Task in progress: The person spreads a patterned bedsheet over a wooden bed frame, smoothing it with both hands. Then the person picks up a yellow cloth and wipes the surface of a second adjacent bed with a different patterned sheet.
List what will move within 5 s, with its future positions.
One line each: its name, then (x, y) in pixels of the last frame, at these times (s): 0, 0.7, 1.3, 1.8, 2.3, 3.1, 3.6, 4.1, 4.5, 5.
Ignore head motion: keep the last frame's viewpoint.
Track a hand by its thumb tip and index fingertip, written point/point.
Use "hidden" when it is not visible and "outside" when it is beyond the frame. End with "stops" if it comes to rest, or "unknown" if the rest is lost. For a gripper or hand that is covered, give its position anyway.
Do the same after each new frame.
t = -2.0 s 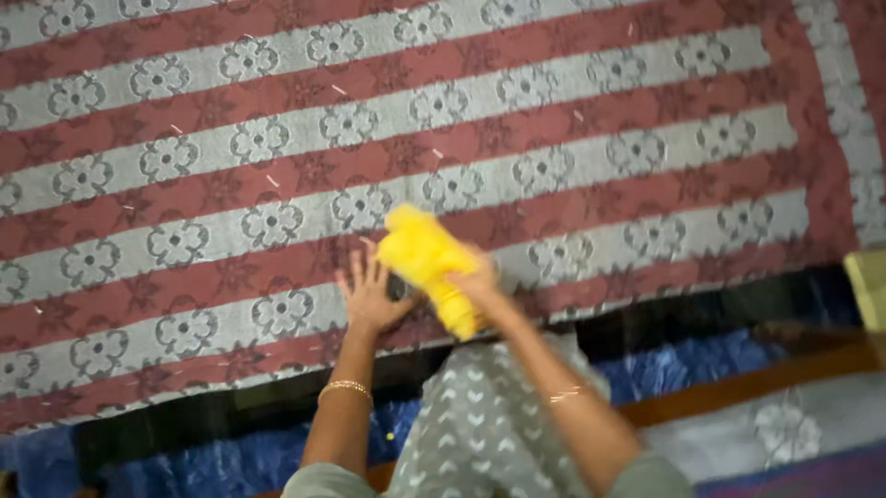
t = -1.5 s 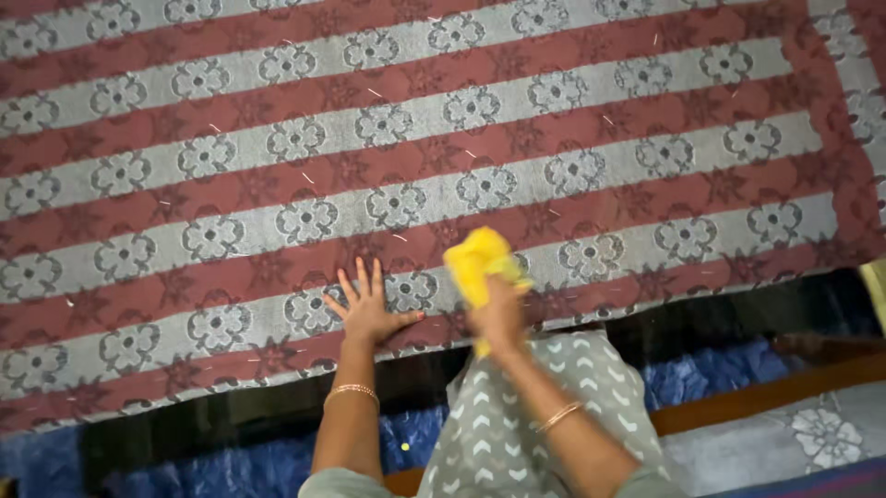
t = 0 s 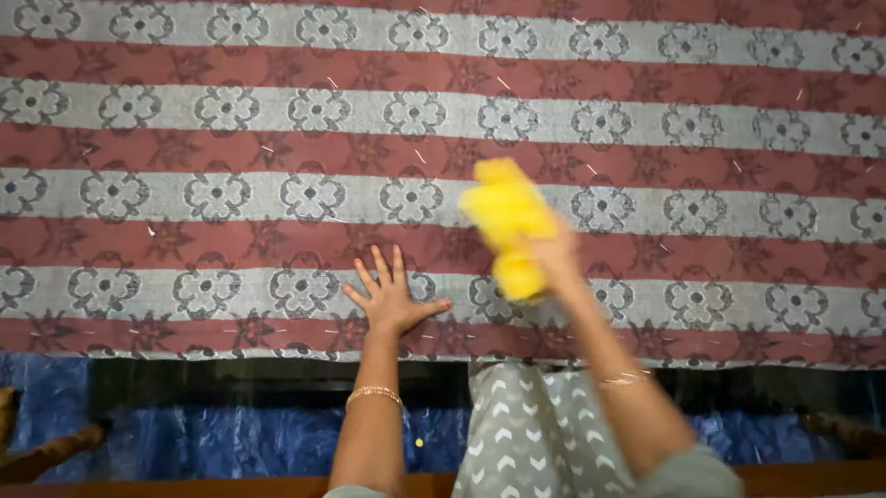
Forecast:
yellow cloth: (509, 224) (565, 230) (605, 172) (422, 173) (562, 133) (557, 36) (506, 142) (490, 335) (457, 449) outside
left hand: (442, 306)/(393, 247) (491, 280)/(451, 235) (572, 179)/(592, 154) (408, 199)/(399, 170) (500, 181)/(503, 137) (514, 71)/(518, 31) (480, 161)/(482, 145) (455, 356)/(454, 342) (413, 486)/(403, 425) outside
right hand: (512, 234)/(518, 212) (570, 245)/(576, 223) (576, 203)/(592, 170) (417, 206)/(412, 181) (578, 170)/(588, 140) (542, 75)/(535, 41) (512, 174)/(494, 144) (496, 367)/(470, 341) (475, 438)/(453, 400) outside

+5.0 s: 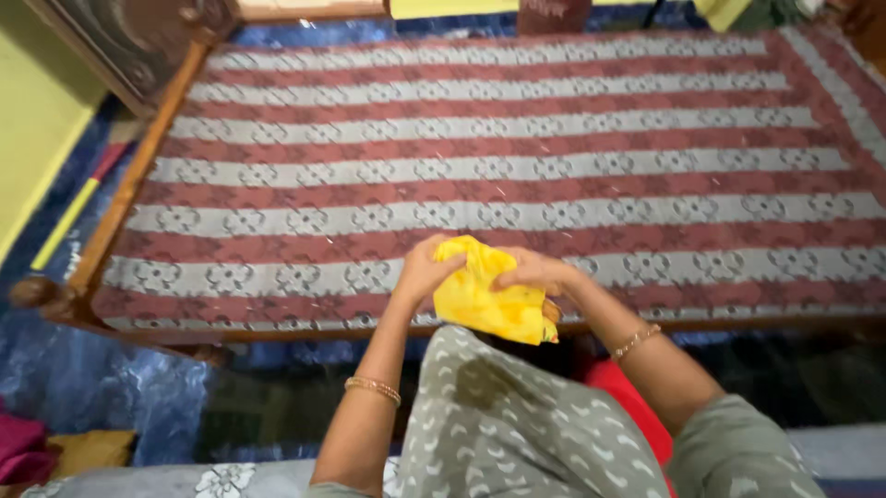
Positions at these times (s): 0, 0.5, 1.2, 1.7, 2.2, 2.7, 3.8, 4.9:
yellow cloth: (490, 292) (463, 294) (470, 311) (471, 315) (473, 307) (454, 318) (465, 314) (464, 247)
left hand: (467, 259)/(462, 249) (435, 280)/(436, 262) (442, 289)/(443, 272) (453, 324)/(450, 312) (420, 302)/(401, 290) (427, 330)/(399, 319) (420, 304)/(415, 296) (468, 235)/(471, 234)
right hand: (497, 284)/(477, 265) (466, 286)/(450, 272) (483, 308)/(468, 291) (491, 312)/(467, 296) (487, 308)/(466, 289) (465, 323)/(450, 310) (476, 317)/(466, 317) (476, 260)/(471, 235)

